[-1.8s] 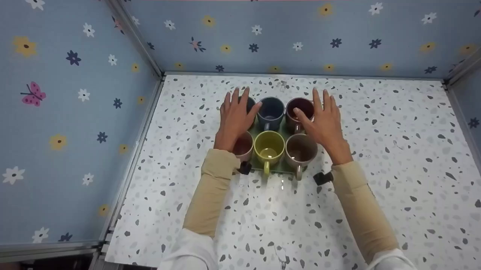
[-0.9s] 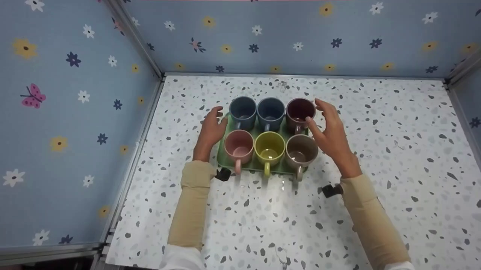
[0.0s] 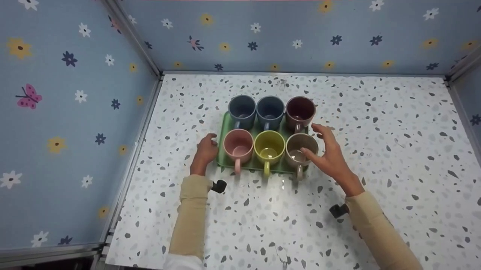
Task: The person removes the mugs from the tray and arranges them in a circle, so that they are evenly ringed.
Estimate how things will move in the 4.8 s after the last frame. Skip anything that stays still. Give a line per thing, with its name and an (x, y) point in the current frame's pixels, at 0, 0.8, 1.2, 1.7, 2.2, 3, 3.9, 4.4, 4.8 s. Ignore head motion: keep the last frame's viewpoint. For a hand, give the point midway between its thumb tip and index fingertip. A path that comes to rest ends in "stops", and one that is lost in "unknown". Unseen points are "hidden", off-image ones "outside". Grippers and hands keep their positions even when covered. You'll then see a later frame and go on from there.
beige mug: (301, 150) (301, 150) (301, 149) (302, 149) (309, 145) (325, 139) (349, 126) (359, 121) (368, 119)
right hand: (301, 134) (297, 145) (296, 146) (297, 146) (306, 141) (322, 134) (346, 119) (357, 112) (366, 110)

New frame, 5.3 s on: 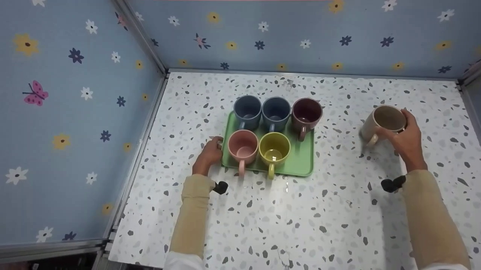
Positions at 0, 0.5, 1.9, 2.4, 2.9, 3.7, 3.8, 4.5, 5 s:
right hand: (385, 114) (388, 116) (385, 114) (388, 112) (391, 100) (354, 99) (348, 99) (323, 103) (313, 107)

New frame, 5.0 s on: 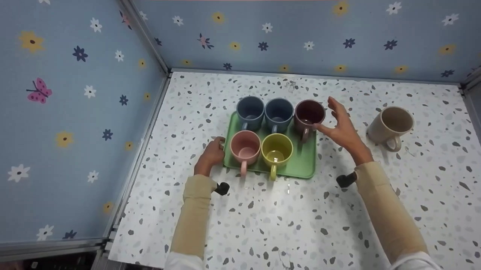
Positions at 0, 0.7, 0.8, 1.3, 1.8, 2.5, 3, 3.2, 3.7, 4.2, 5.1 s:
maroon mug: (309, 117) (309, 117) (309, 117) (309, 116) (309, 116) (312, 117) (321, 120) (325, 122) (336, 128) (347, 135) (362, 141)
right hand: (316, 108) (309, 109) (308, 109) (306, 109) (305, 110) (308, 110) (315, 115) (320, 116) (333, 121) (344, 129) (359, 135)

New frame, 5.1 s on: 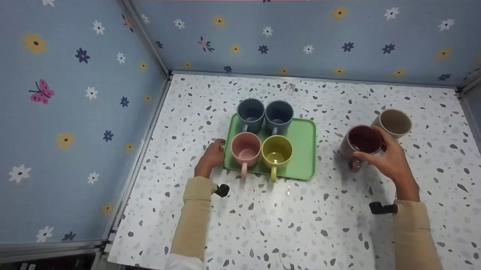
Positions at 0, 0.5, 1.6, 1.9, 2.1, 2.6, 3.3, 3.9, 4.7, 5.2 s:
maroon mug: (362, 143) (370, 147) (386, 152) (390, 153) (393, 155) (400, 158) (404, 159) stops
right hand: (358, 137) (369, 140) (382, 144) (388, 146) (390, 147) (397, 151) (407, 151) (409, 151) (411, 142) (405, 134)

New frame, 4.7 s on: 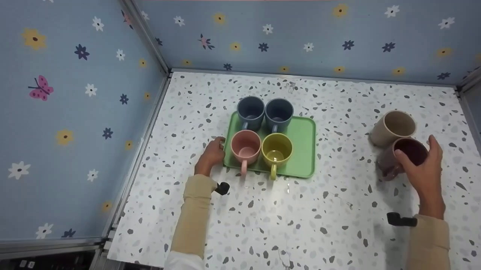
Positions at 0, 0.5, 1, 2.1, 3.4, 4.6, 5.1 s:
yellow mug: (277, 150) (277, 150) (277, 150) (277, 150) (277, 150) (284, 148) (302, 145)
right hand: (411, 140) (405, 132) (374, 125) (323, 131) (274, 146) (279, 143) (297, 139)

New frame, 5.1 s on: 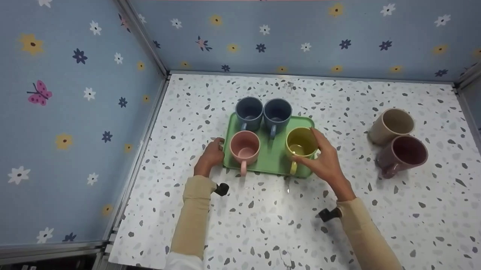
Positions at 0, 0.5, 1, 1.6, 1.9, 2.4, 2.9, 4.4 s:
yellow mug: (301, 145) (319, 146) (340, 151) (358, 160) (363, 161) (369, 163) (371, 165) (377, 169)
right hand: (296, 139) (315, 140) (338, 146) (356, 153) (360, 155) (366, 157) (369, 159) (377, 165)

